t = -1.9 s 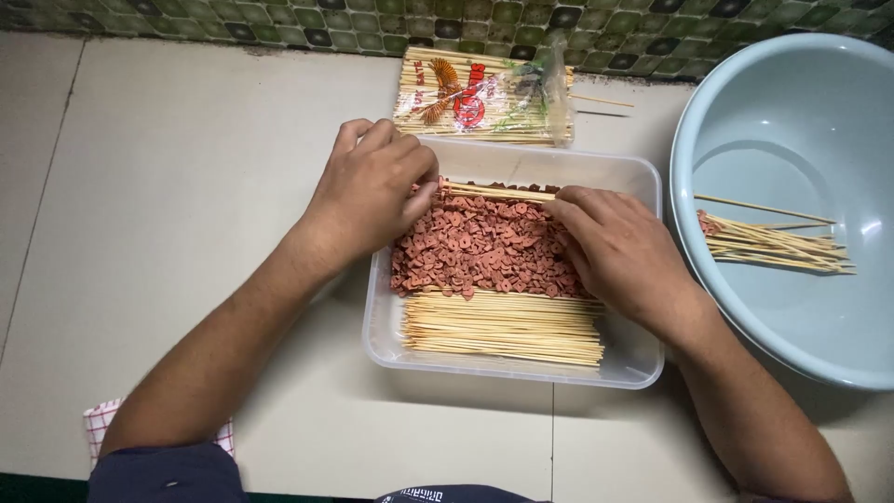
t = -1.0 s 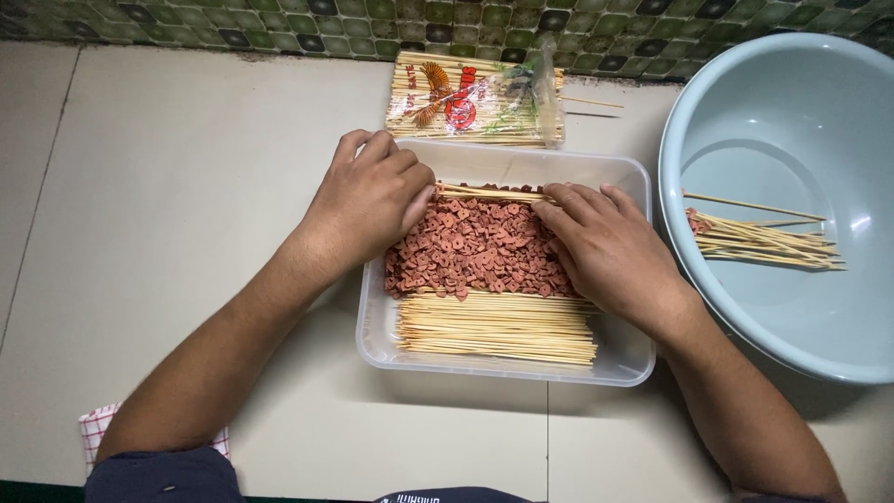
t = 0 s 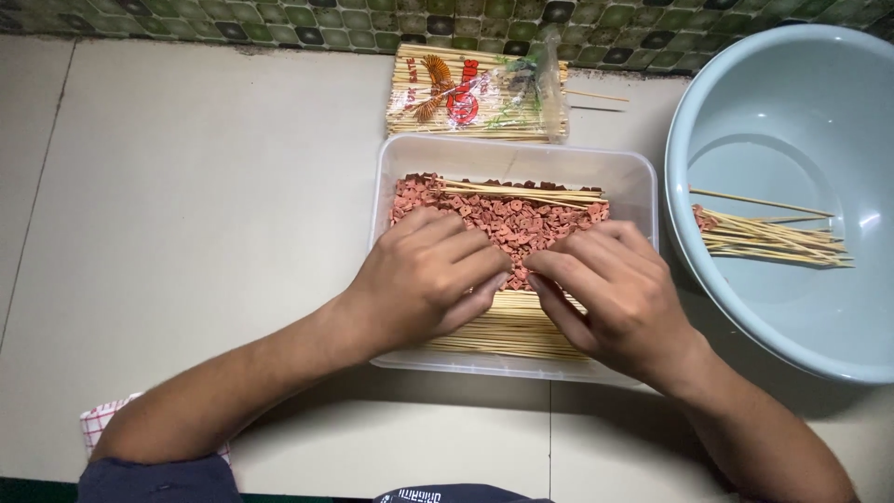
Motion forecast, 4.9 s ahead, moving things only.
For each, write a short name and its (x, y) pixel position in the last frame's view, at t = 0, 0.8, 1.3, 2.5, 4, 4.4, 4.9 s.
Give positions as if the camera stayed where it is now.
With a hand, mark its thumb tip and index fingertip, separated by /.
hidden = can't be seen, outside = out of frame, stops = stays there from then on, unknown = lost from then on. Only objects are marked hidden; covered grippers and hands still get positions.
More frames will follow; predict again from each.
thin bamboo skewer: hidden hidden hidden (534, 272) (616, 293) stops
left hand: (496, 268)/(496, 263) (467, 317)/(464, 300) (464, 311)/(465, 296) (455, 251)/(450, 244) (445, 277)/(450, 254) (445, 272)/(450, 257) (446, 263)/(447, 250)
right hand: (537, 272)/(532, 258) (518, 312)/(521, 312) (522, 310)/(523, 309) (570, 275)/(575, 271) (548, 281)/(547, 275) stops

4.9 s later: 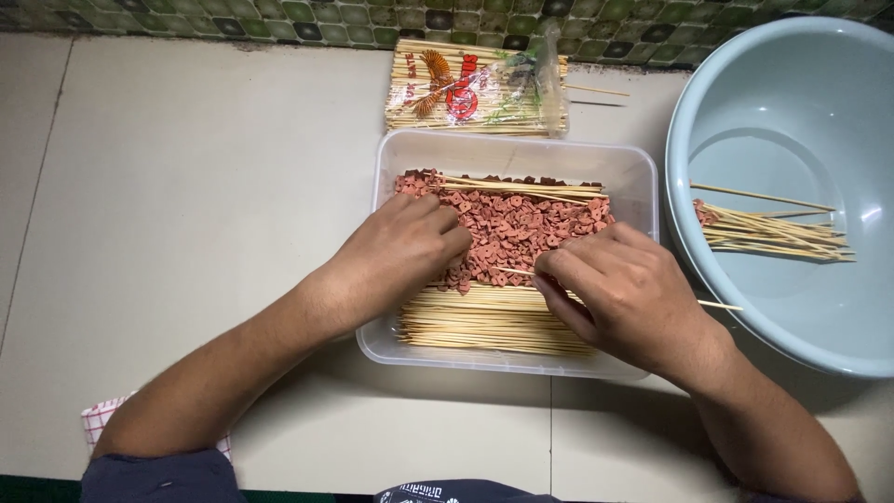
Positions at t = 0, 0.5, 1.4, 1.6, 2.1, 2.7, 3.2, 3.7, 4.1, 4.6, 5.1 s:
left hand: (447, 259)/(448, 246) (489, 249)/(470, 233) (497, 259)/(490, 238) (496, 258)/(490, 241) (492, 264)/(490, 246) (500, 265)/(511, 216) (498, 274)/(512, 216) (498, 275)/(516, 223) (499, 277)/(517, 225) (499, 274)/(513, 226) (494, 256)/(495, 208)
right hand: (546, 273)/(550, 272) (554, 261)/(558, 263) (560, 258)/(558, 259) (556, 260)/(556, 262) (558, 258)/(558, 260) (548, 262)/(548, 264) stops

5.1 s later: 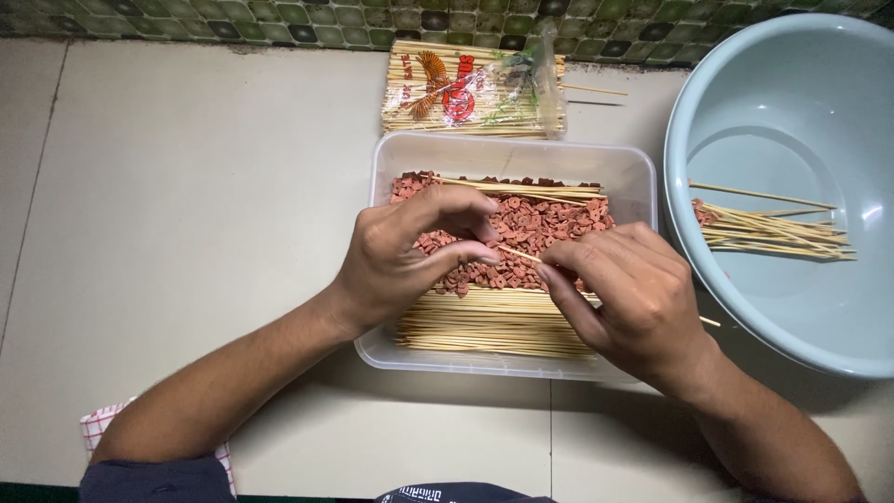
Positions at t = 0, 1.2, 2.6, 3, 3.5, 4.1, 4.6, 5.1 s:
thin bamboo skewer: (605, 284) (609, 290) (510, 189) stops
left hand: (492, 258)/(493, 210) (500, 260)/(506, 222) (418, 193)/(425, 180) (413, 186)/(426, 173) (419, 185)/(425, 173) (478, 255)/(483, 243) (474, 306)/(468, 290) (473, 309)/(466, 289)
right hand: (545, 263)/(546, 263) (539, 264)/(541, 261) (551, 223)/(542, 198) (551, 229)/(544, 193) (550, 232)/(541, 196) (553, 273)/(548, 258) (517, 299)/(518, 294) (516, 309)/(518, 302)

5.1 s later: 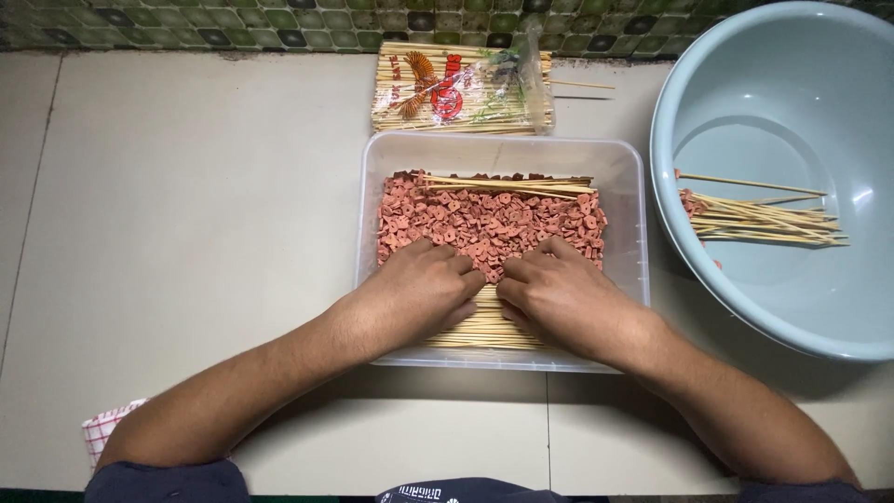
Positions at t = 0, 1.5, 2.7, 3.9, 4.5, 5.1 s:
thin bamboo skewer: hidden (503, 282) (604, 267) (621, 262) stops
small pink sausage slice: hidden hidden hidden hidden (450, 242) (494, 247)
left hand: (469, 306)/(462, 286) (461, 285)/(464, 274) (472, 258)/(462, 254) (434, 272)/(439, 259) (458, 240)/(456, 236) (479, 257)/(486, 249)
right hand: (512, 305)/(514, 297) (536, 284)/(526, 279) (538, 270)/(525, 253) (542, 262)/(536, 250) (547, 256)/(543, 248) (551, 255)/(545, 243)

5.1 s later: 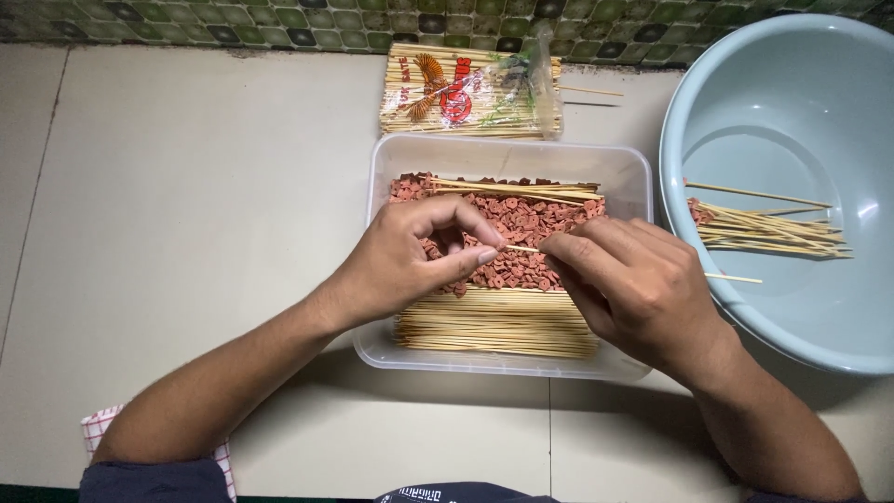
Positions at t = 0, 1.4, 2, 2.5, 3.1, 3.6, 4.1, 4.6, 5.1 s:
thin bamboo skewer: (633, 264) (633, 268) (632, 264) (560, 232) (519, 209) (513, 204) (513, 205) (514, 201) (519, 207)
small pink sausage slice: (500, 247) (503, 253) (500, 245) (460, 218) hidden hidden hidden hidden hidden
left hand: (485, 256)/(492, 249) (488, 267)/(507, 246) (478, 249)/(492, 238) (445, 212)/(450, 217) (424, 198)/(424, 200) (421, 198)/(421, 198) (418, 204)/(420, 199) (418, 202)/(422, 198) (446, 217)/(440, 209)
right hand: (557, 256)/(551, 244) (554, 256)/(547, 247) (557, 252)/(550, 246) (568, 232)/(559, 218) (558, 233)/(557, 222) (554, 228)/(546, 219) (548, 232)/(541, 217) (544, 238)/(538, 211) (551, 241)/(544, 221)

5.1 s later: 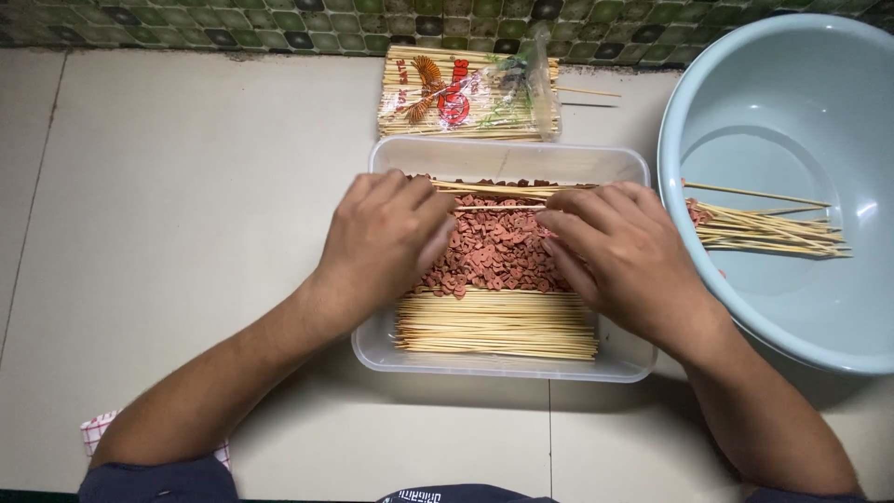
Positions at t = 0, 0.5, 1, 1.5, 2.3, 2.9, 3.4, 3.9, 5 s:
thin bamboo skewer: hidden hidden hidden hidden hidden (525, 269) (540, 255) (600, 277) (630, 281)
left hand: (445, 217)/(439, 210) (484, 295)/(476, 279) (474, 306)/(466, 294) (465, 316)/(464, 298) (462, 310)/(463, 292) (469, 261)/(461, 246) (440, 236)/(435, 228) (468, 251)/(461, 246) (452, 281)/(446, 268)
right hand: (550, 240)/(542, 220) (522, 293)/(522, 283) (509, 305)/(511, 303) (522, 305)/(520, 305) (528, 308)/(524, 305) (576, 277)/(587, 276) (606, 259)/(610, 262) (542, 271)/(541, 239) (547, 263)/(546, 258)

